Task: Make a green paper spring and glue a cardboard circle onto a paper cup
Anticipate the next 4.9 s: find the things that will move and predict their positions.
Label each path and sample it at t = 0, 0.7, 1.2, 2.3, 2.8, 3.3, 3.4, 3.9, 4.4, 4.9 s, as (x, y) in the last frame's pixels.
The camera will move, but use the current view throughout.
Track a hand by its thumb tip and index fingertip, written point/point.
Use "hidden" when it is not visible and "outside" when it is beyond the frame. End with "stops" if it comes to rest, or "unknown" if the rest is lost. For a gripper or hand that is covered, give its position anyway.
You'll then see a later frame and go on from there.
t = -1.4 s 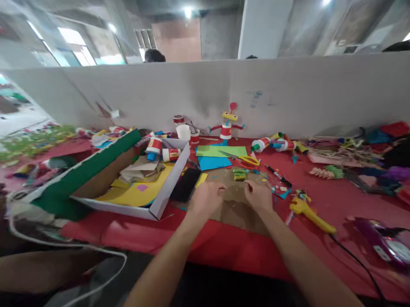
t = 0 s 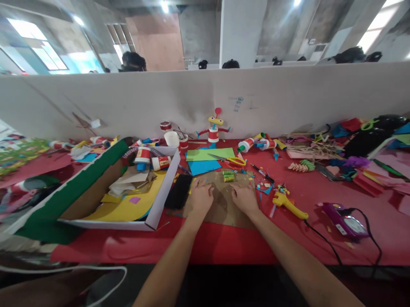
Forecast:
left hand: (212, 188)/(213, 187) (209, 170)/(210, 166) (208, 168)/(208, 169) (207, 169)/(208, 167) (208, 168)/(208, 170) (201, 159)/(201, 157) (200, 157)/(200, 159) (201, 159)/(199, 160) (201, 157)/(202, 159) (188, 151)/(191, 147)
right hand: (234, 190)/(230, 185) (233, 190)/(230, 186) (233, 190)/(230, 185) (233, 190)/(230, 185) (233, 190)/(230, 186) (235, 188)/(230, 184) (240, 176)/(236, 173) (235, 165)/(232, 161) stops

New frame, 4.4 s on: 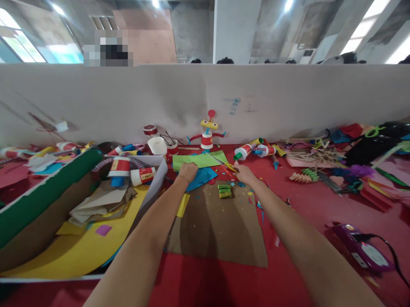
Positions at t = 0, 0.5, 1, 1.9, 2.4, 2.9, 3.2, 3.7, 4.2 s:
light green paper sheet: (201, 159) (197, 161) (229, 242) (233, 242) (228, 236) (232, 229) (231, 230) (228, 232) (229, 234)
left hand: (193, 168)/(194, 170) (175, 166)/(180, 161) (198, 262)/(210, 248) (218, 262)/(224, 248) (216, 246)/(211, 247) (216, 230)/(208, 226) (216, 232)/(210, 224) (213, 236)/(213, 231) (229, 266)/(227, 236)
right hand: (234, 174)/(230, 169) (235, 176)/(230, 171) (265, 246)/(254, 237) (284, 243)/(279, 224) (259, 247)/(255, 246) (257, 233)/(257, 227) (257, 234)/(256, 227) (256, 246)/(244, 237) (236, 267)/(230, 241)

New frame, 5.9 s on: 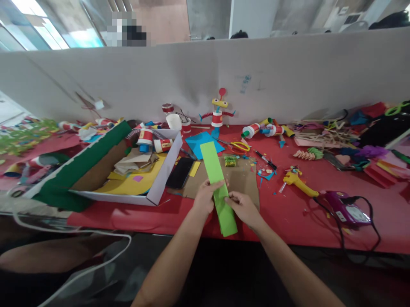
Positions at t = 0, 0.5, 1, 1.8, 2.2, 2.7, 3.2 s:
light green paper sheet: (218, 188) (226, 194) (222, 182) (218, 183) (214, 181) (216, 180) (215, 177)
left hand: (225, 181)/(222, 179) (212, 157)/(210, 158) (219, 169)/(216, 169) (218, 179)/(208, 166) (213, 177)/(209, 168) (216, 185)/(217, 179) (215, 187)/(218, 181)
right hand: (225, 198)/(224, 202) (238, 204)/(236, 208) (241, 197)/(237, 199) (235, 166)/(234, 161) (231, 168)/(232, 166) (231, 172)/(230, 170) (224, 187)/(219, 183)

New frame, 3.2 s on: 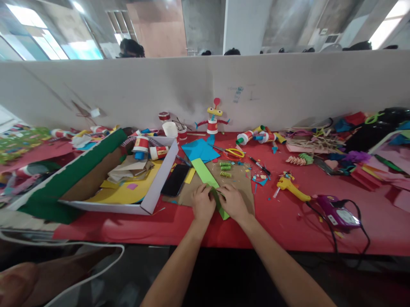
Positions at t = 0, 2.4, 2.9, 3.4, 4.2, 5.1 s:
green and black paper spring: hidden hidden (184, 210) (197, 190) (217, 167) (218, 167)
left hand: (211, 194)/(214, 187) (188, 224)/(191, 222) (187, 232)/(193, 229) (178, 239)/(188, 230) (213, 168)/(212, 169) (217, 169)/(217, 161)

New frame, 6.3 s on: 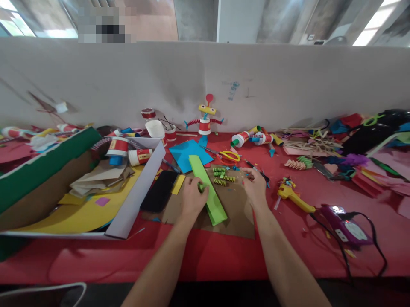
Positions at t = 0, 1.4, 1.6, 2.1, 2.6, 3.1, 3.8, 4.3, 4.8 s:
light green paper sheet: (208, 189) (203, 184) (200, 189) (211, 213) (205, 186) (195, 172) (192, 174) (192, 174) (190, 167)
red and yellow scissors: (224, 154) (224, 154) (224, 154) (224, 154) (224, 154) (224, 154) (220, 156) (225, 152) (234, 219)
left hand: (206, 186)/(203, 184) (206, 181)/(203, 176) (206, 181)/(204, 179) (198, 175)/(196, 176) (213, 187)/(213, 185) (206, 182)/(204, 180) (198, 178)/(194, 176) (200, 179)/(192, 172) (199, 170)/(191, 163)
right hand: (245, 177)/(242, 170) (211, 192)/(210, 188) (208, 198)/(206, 195) (221, 219)/(218, 218) (214, 195)/(213, 193) (211, 198)/(210, 201) (228, 163)/(223, 154) (228, 163)/(226, 148) (245, 225)/(232, 235)

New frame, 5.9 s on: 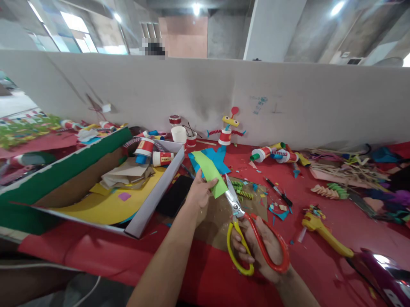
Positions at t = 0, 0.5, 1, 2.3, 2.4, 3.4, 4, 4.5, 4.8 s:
light green paper sheet: (210, 172) (212, 172) (206, 170) (217, 178) (215, 179) (216, 178) (216, 177) (220, 181) (216, 183)
red and yellow scissors: (241, 217) (246, 217) (238, 205) (244, 209) (241, 209) (242, 207) (241, 208) (243, 207) (240, 208)
left hand: (219, 179)/(211, 167) (220, 180)/(213, 167) (216, 178)/(210, 167) (221, 178)/(219, 174) (216, 174)/(215, 174) (217, 178)/(213, 172) (218, 180)/(214, 171) (222, 181)/(218, 174) (215, 175)/(216, 175)
right hand: (254, 216)/(238, 224) (262, 218)/(244, 227) (248, 203)/(233, 215) (248, 207)/(236, 217) (246, 209)/(234, 219) (247, 208)/(239, 227) (250, 207)/(238, 225) (250, 206)/(238, 221) (247, 206)/(234, 220)

